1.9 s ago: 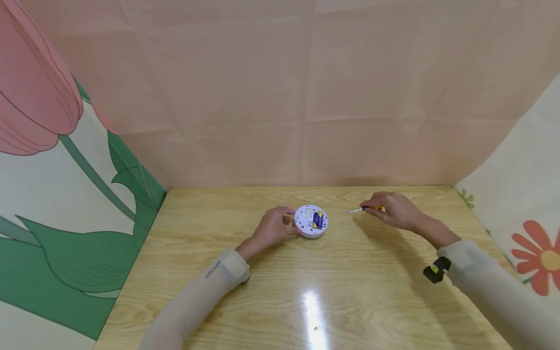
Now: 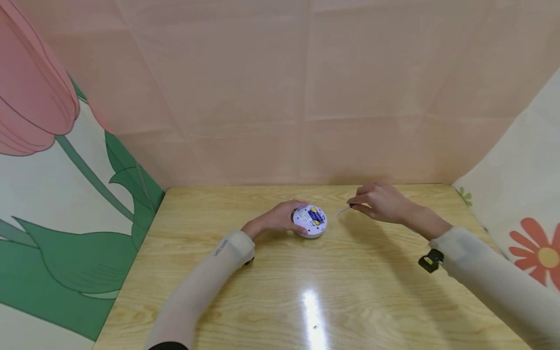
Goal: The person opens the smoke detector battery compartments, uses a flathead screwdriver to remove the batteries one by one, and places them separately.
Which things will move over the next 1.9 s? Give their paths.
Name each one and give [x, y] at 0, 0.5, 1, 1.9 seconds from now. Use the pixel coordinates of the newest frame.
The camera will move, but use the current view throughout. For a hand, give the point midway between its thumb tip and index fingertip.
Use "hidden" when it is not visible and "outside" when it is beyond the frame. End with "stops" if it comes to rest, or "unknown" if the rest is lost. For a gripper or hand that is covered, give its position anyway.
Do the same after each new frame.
yellow-handled screwdriver: [353, 205] [347, 206] [339, 208] [334, 206]
right hand: [362, 207] [357, 208] [352, 209] [348, 208]

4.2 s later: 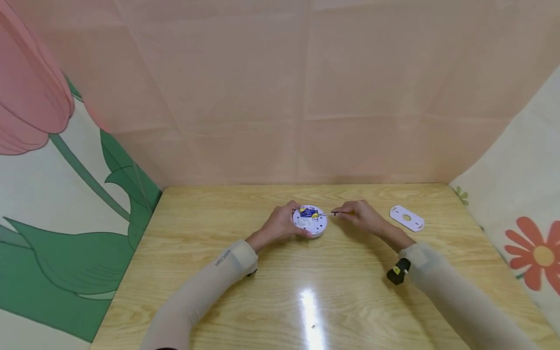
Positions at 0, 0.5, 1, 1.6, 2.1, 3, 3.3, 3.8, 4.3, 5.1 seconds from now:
yellow-handled screwdriver: [338, 213] [338, 213] [337, 213] [345, 207] [354, 202] [355, 198] [355, 196] [355, 198] [356, 198] [361, 200]
right hand: [346, 215] [345, 216] [344, 215] [350, 210] [358, 204] [360, 199] [360, 198] [360, 198] [360, 198] [362, 194]

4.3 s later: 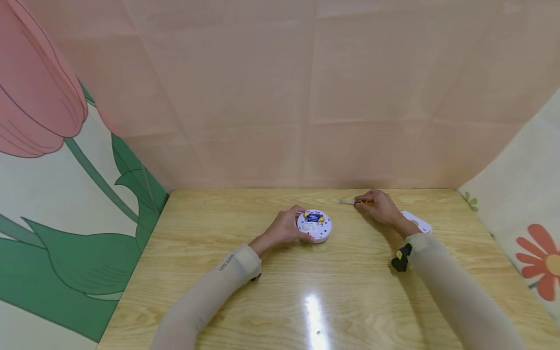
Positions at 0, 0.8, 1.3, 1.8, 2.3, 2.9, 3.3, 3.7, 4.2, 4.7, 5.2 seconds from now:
right hand: [366, 203] [368, 199] [357, 201] [344, 206] [335, 214] [328, 218] [326, 220] [326, 220] [327, 221] [331, 218] [334, 216]

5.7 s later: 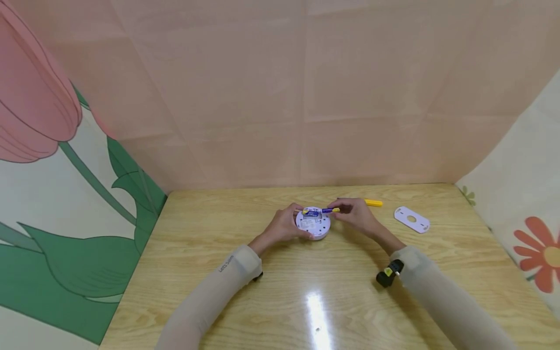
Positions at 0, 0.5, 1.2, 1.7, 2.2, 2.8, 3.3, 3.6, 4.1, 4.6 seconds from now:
blue and yellow battery: [330, 210] [340, 209] [358, 210] [365, 211] [366, 213] [366, 213] [364, 213] [363, 213] hidden hidden
right hand: [340, 212] [351, 211] [369, 212] [375, 213] [376, 215] [377, 215] [376, 213] [376, 209] [370, 206] [363, 206]

